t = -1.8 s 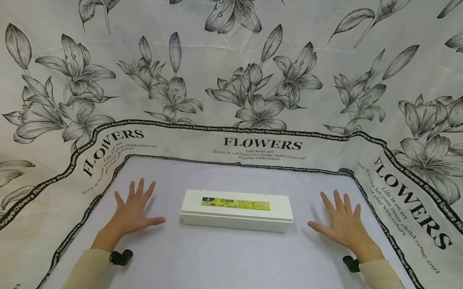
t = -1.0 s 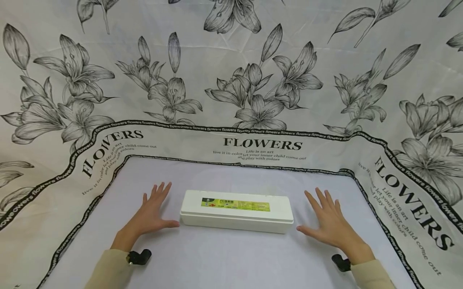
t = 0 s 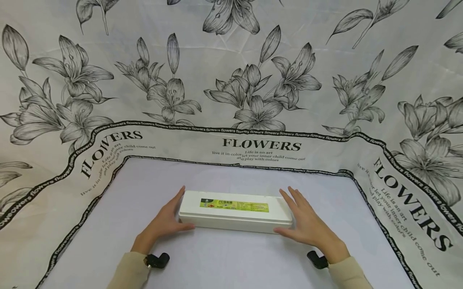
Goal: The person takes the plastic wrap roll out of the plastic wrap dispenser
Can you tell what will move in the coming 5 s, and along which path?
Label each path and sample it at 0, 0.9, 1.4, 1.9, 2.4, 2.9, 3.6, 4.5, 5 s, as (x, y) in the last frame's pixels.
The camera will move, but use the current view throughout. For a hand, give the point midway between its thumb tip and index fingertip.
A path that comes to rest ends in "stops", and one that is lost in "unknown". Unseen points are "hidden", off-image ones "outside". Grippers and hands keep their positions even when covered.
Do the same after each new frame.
right hand: (283, 208) (272, 206) stops

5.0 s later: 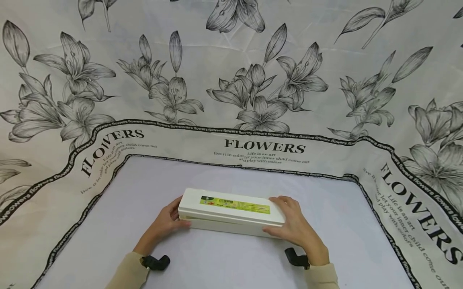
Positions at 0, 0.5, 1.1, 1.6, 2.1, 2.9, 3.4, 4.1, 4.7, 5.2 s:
white dispenser lid with green label: (235, 206) (239, 202) (252, 195) (262, 192) (267, 192) (286, 189) (290, 188) (296, 189) (301, 190) (307, 191)
right hand: (272, 213) (276, 211) (289, 208) (298, 206) (304, 206) (321, 205) (325, 206) (331, 207) (335, 208) (341, 211)

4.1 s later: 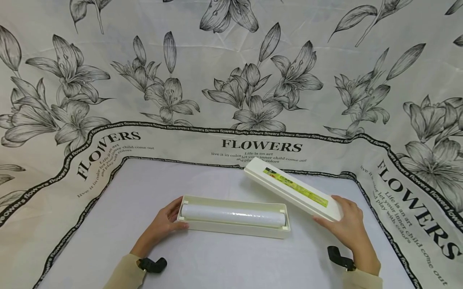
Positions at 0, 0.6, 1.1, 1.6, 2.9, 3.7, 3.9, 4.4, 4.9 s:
white dispenser lid with green label: (294, 188) (299, 188) (305, 189) (311, 190) (329, 198) (348, 203) (349, 204) (353, 210) (356, 214)
right hand: (329, 205) (333, 206) (339, 209) (345, 211) (363, 222) (378, 233) (380, 234) (385, 241) (387, 245)

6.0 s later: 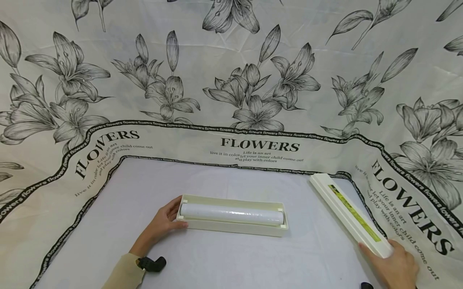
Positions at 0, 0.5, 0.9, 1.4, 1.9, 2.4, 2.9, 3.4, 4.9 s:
right hand: (382, 243) (381, 242) (380, 243) (379, 245) (378, 245) (371, 234) (346, 223) (323, 222) (278, 212)

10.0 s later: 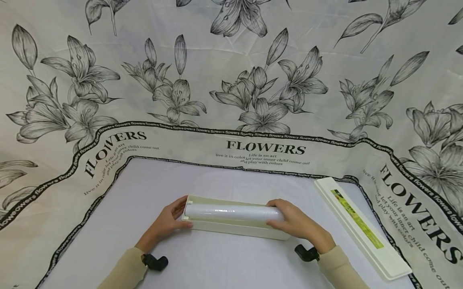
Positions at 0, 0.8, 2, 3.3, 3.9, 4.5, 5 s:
plastic wrap roll: (237, 213) (242, 212) (271, 203) (295, 203) (302, 206) (309, 208) (315, 209)
right hand: (273, 214) (279, 215) (307, 215) (327, 222) (334, 226) (339, 230) (344, 231)

